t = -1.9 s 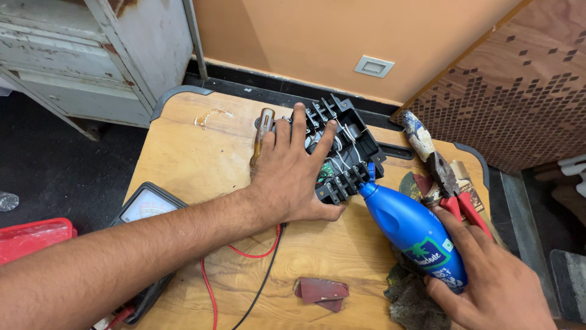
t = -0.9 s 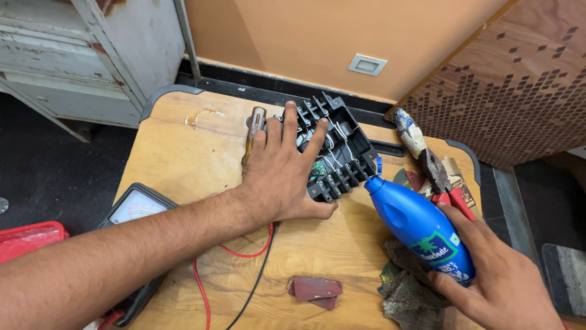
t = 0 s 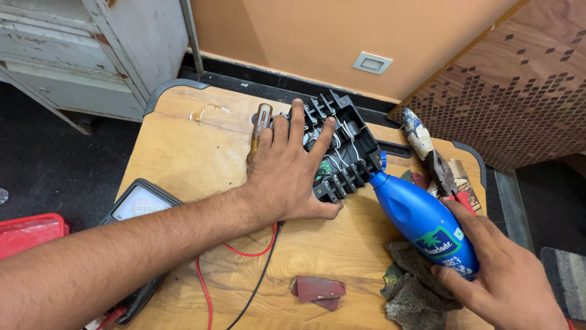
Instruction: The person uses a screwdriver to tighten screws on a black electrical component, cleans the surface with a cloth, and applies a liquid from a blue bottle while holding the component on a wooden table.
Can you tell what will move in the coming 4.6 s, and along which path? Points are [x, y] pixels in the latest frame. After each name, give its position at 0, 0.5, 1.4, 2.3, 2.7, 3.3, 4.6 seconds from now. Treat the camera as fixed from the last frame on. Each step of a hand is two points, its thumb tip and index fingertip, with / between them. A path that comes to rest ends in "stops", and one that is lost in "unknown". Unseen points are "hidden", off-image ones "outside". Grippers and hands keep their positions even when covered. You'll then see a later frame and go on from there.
blue plastic oil bottle: [425, 223] [422, 224] [425, 222] [434, 214] [432, 213] [434, 213] [432, 200]
right hand: [444, 272]/[455, 202] [442, 272]/[452, 203] [444, 270]/[451, 199] [447, 264]/[463, 195] [448, 263]/[461, 194] [450, 261]/[464, 192] [445, 249]/[463, 180]

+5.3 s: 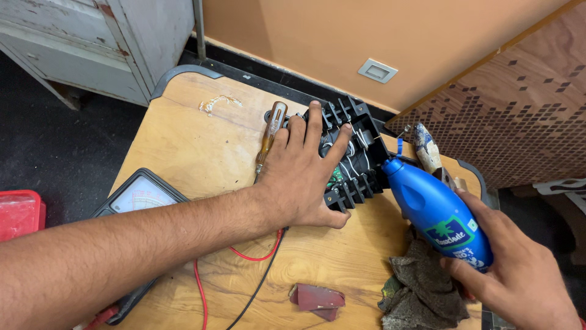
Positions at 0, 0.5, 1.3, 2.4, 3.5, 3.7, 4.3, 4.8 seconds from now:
blue plastic oil bottle: [438, 214] [438, 221] [432, 221] [428, 227] [428, 223] [430, 222] [421, 229] [425, 225]
right hand: [446, 261]/[468, 195] [445, 271]/[466, 202] [444, 269]/[462, 201] [441, 274]/[453, 202] [442, 268]/[456, 199] [442, 271]/[456, 199] [437, 278]/[445, 201] [437, 274]/[448, 198]

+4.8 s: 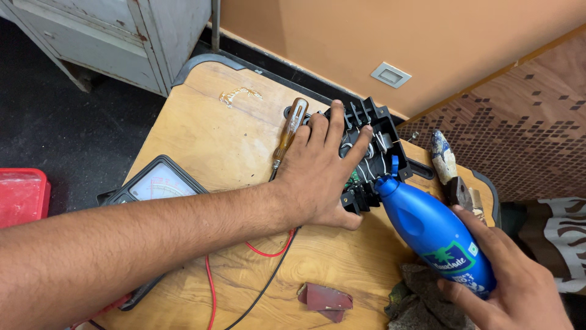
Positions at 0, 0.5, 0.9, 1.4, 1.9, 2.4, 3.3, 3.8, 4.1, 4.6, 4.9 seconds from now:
blue plastic oil bottle: [437, 236] [423, 243] [425, 240] [498, 227] [546, 248] [559, 277] [503, 283] [466, 285] [448, 280] [429, 273] [433, 271]
black electrical component: [358, 157] [357, 157] [357, 157] [360, 161] [372, 192] [388, 219] [388, 199] [369, 181] [370, 181] stops
left hand: [350, 217]/[364, 125] [345, 220]/[362, 126] [345, 219]/[362, 127] [345, 221]/[357, 112] [315, 217]/[387, 141] [426, 286]/[417, 161] [350, 238]/[469, 195] [312, 195]/[420, 194] [308, 187]/[416, 162] [307, 206]/[404, 149] [310, 209]/[400, 148]
right hand: [446, 286]/[463, 210] [437, 287]/[450, 214] [439, 286]/[452, 211] [475, 285]/[508, 222] [500, 304]/[531, 232] [511, 321]/[562, 250] [475, 327]/[514, 272] [456, 327]/[490, 262] [447, 327]/[465, 257] [441, 326]/[449, 254] [444, 325]/[456, 253]

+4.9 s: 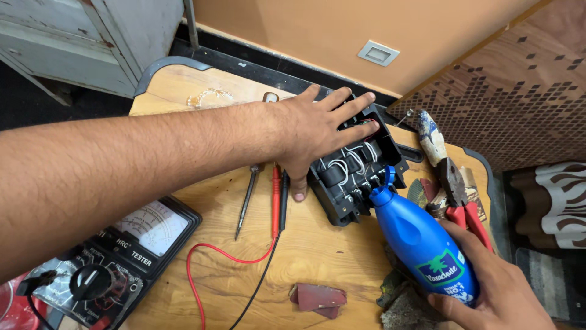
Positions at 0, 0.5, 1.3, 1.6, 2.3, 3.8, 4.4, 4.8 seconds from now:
blue plastic oil bottle: [424, 247] [426, 248] [427, 244] [425, 245] [434, 239] [448, 240] [435, 234] [445, 229]
right hand: [438, 298]/[446, 226] [444, 299]/[453, 223] [436, 292]/[452, 217] [438, 294]/[452, 214] [448, 294]/[459, 214] [453, 290]/[473, 219] [447, 283]/[464, 212] [455, 279]/[472, 208]

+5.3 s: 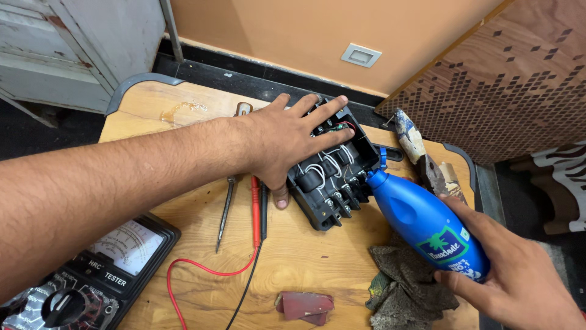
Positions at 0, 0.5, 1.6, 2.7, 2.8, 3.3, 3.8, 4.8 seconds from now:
blue plastic oil bottle: [427, 225] [427, 229] [440, 225] [449, 229] [447, 237] [439, 238] [446, 236] [441, 242]
right hand: [439, 274]/[453, 205] [440, 276]/[454, 208] [446, 274]/[464, 202] [454, 279]/[477, 207] [453, 281]/[473, 208] [451, 287]/[466, 216] [454, 285]/[471, 213] [445, 290]/[461, 215]

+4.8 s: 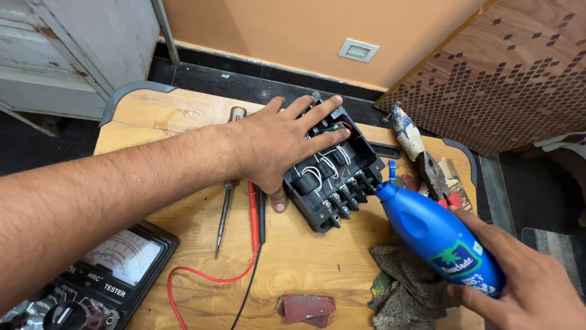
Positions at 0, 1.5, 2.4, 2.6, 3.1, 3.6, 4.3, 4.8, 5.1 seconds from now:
blue plastic oil bottle: [440, 239] [425, 254] [425, 260] [415, 261] [421, 260] [545, 247] [480, 324] outside [347, 315]
left hand: [269, 212]/[350, 132] [269, 209]/[350, 131] [271, 211]/[351, 131] [270, 210]/[350, 131] [271, 212]/[353, 133] [278, 212]/[354, 132] outside/[582, 263] outside/[415, 321] outside/[340, 221]
right hand: [445, 288]/[460, 210] [443, 300]/[442, 219] [443, 306]/[438, 223] [436, 308]/[429, 230] [446, 304]/[440, 228] [516, 281]/[550, 213] outside/[418, 244] outside/[355, 257] outside/[338, 253]

